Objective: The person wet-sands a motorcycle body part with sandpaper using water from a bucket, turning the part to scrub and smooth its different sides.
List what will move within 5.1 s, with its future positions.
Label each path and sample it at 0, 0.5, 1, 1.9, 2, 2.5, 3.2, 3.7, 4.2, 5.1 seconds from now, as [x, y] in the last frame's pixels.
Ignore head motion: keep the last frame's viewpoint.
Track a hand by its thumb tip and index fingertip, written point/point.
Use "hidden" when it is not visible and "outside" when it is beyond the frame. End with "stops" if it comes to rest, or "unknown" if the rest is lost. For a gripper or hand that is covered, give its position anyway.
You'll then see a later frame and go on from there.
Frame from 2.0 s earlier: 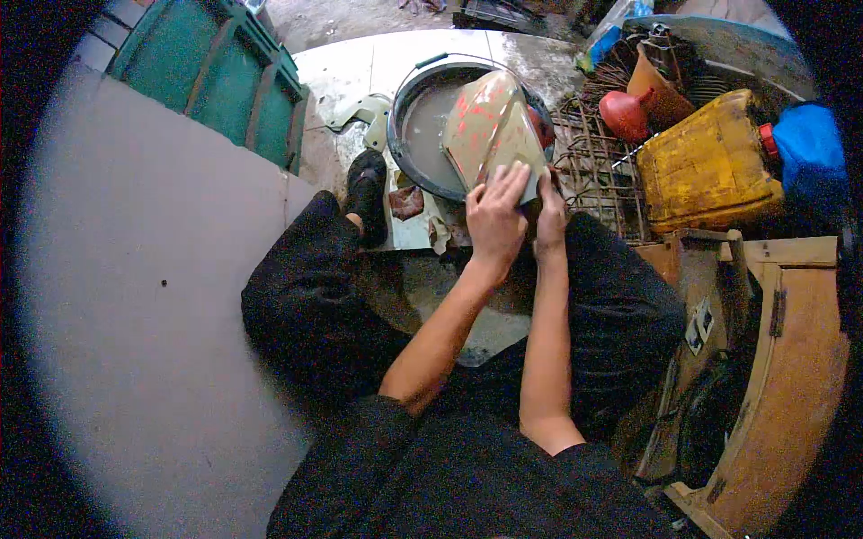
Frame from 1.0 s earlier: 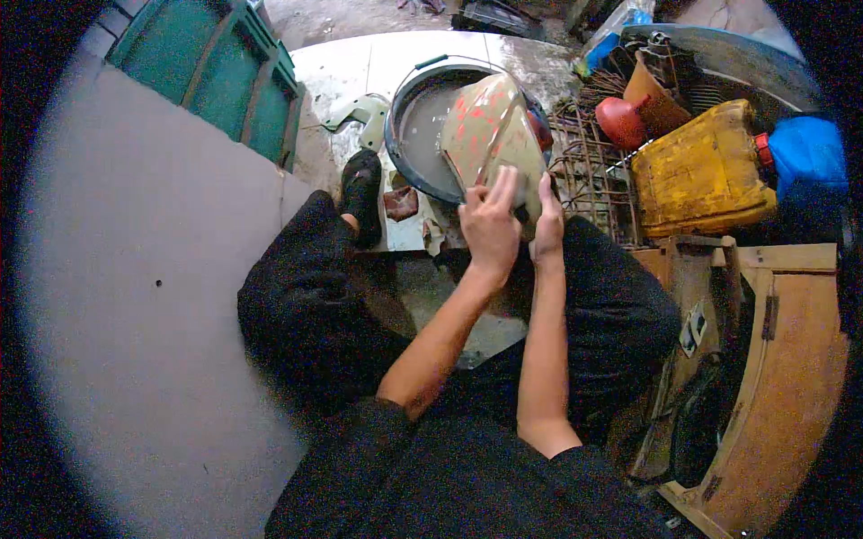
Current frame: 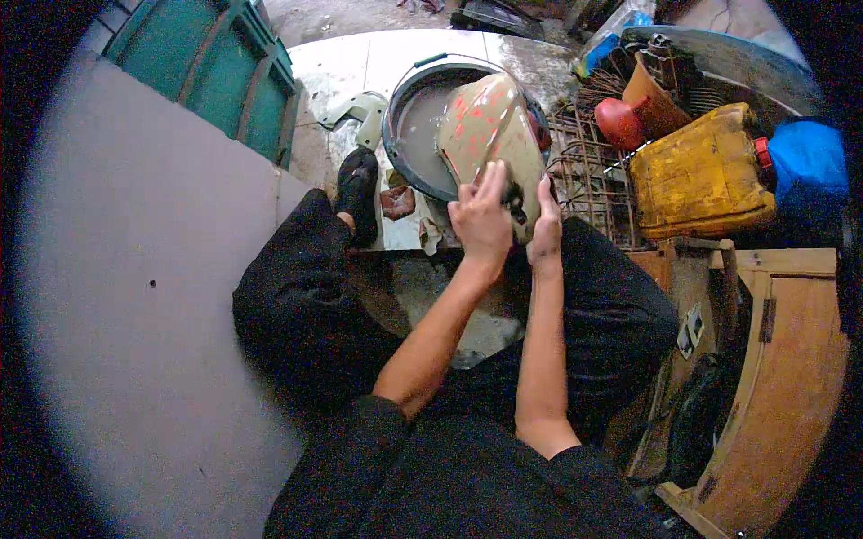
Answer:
small piece of sandpaper: [500, 181] [500, 178] [509, 184] [499, 176] [524, 193] [522, 193] [498, 174] [506, 186] [515, 188] [507, 178]
left hand: [496, 203]/[499, 163] [497, 204]/[501, 164] [501, 207]/[504, 165] [502, 205]/[504, 168] [512, 217]/[521, 176] [510, 216]/[516, 175] [491, 205]/[496, 157] [500, 207]/[506, 164] [508, 210]/[513, 170] [494, 210]/[504, 162]
right hand: [547, 178]/[523, 170] [547, 179]/[527, 171] [549, 178]/[524, 175] [548, 179]/[521, 181] [551, 179]/[524, 179] [548, 177]/[522, 180] [542, 183]/[519, 180] [543, 178]/[523, 172] [536, 181]/[516, 183] [539, 185]/[517, 189]

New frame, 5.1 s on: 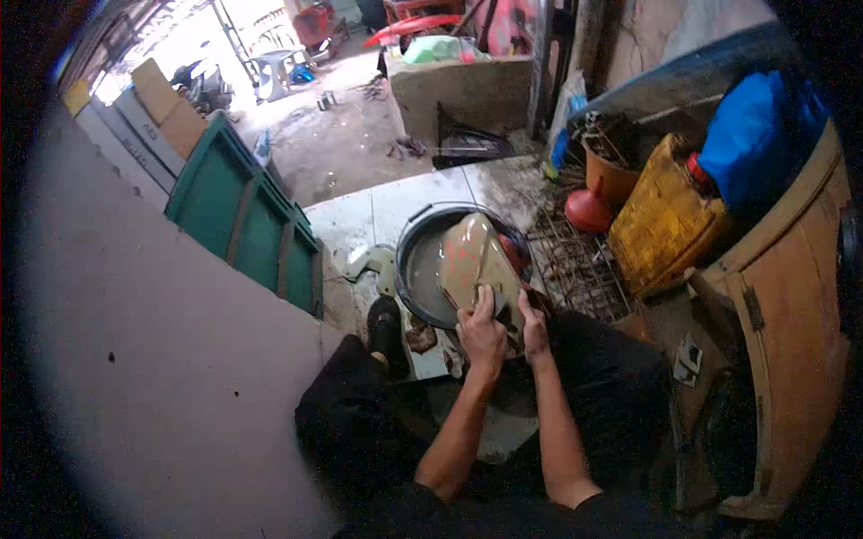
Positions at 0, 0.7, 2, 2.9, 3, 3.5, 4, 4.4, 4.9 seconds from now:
beige and red motorcycle body panel: [483, 272] [482, 271] [506, 276] [500, 275] [499, 274] [503, 275] [499, 270] [498, 272] [495, 277]
small piece of sandpaper: [494, 299] [509, 307] [483, 225] [488, 226] [486, 224] [482, 235] [507, 272] [513, 288] [493, 260]
left hand: [490, 327]/[488, 287] [504, 328]/[503, 293] [470, 248]/[491, 231] [466, 238]/[492, 233] [465, 235]/[489, 229] [465, 248]/[491, 240] [486, 295]/[518, 272] [487, 319]/[527, 299] [481, 277]/[491, 250]
right hand: [524, 296]/[509, 304] [521, 299]/[507, 296] [518, 293]/[505, 318] [517, 292]/[500, 310] [515, 291]/[499, 309] [506, 297]/[500, 309] [499, 313]/[499, 314] [499, 325]/[499, 316] [504, 306]/[494, 315]

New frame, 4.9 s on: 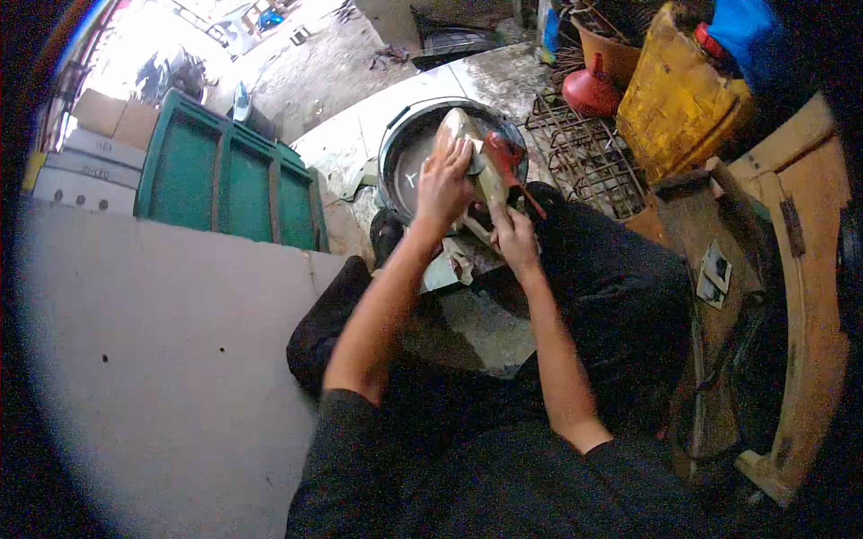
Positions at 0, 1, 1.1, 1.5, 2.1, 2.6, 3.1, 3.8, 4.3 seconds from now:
beige and red motorcycle body panel: [477, 172] [457, 177] [455, 177] [457, 176] [459, 174] stops
small piece of sandpaper: [472, 154] [457, 228] [466, 238] [481, 243] [455, 230] [470, 227] [478, 227] stops
left hand: [461, 175]/[469, 143] [461, 236]/[449, 217] [477, 250]/[462, 225] [501, 253]/[481, 229] [459, 234]/[454, 219] [480, 238]/[478, 218] [481, 238]/[484, 228] stops
right hand: [492, 205]/[483, 216] [480, 202]/[486, 216] [484, 199]/[484, 207] [496, 186]/[494, 205] [495, 187]/[489, 201] [495, 189]/[488, 204] [497, 185]/[487, 204] [498, 189]/[502, 215] [497, 193]/[500, 215]

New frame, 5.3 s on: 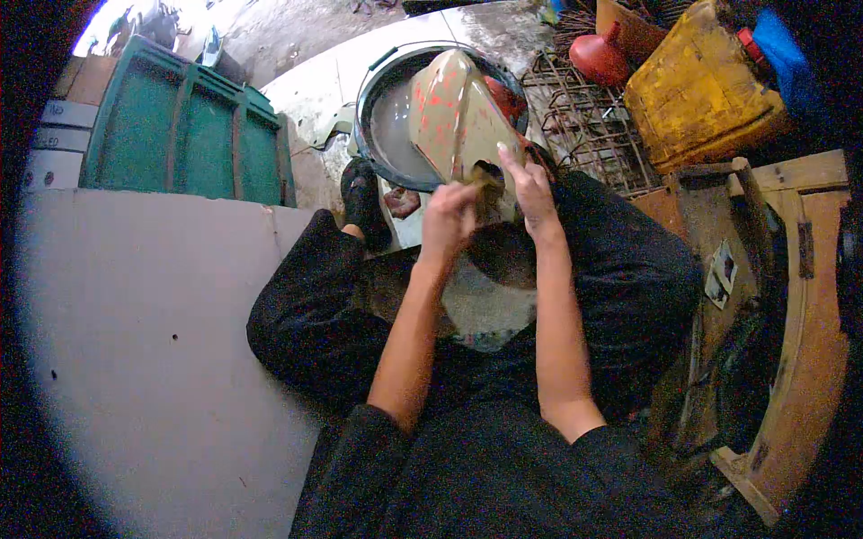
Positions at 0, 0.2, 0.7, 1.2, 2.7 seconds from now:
beige and red motorcycle body panel: [467, 123] [466, 123] [463, 123] [455, 125] [448, 126]
left hand: [470, 197]/[483, 180] [487, 214]/[499, 205] [497, 225]/[505, 197] [482, 217]/[486, 189] [487, 203]/[478, 188]
right hand: [503, 147]/[506, 175] [501, 151]/[493, 154] [502, 145]/[492, 161] [502, 146]/[492, 143] [504, 152]/[494, 158]

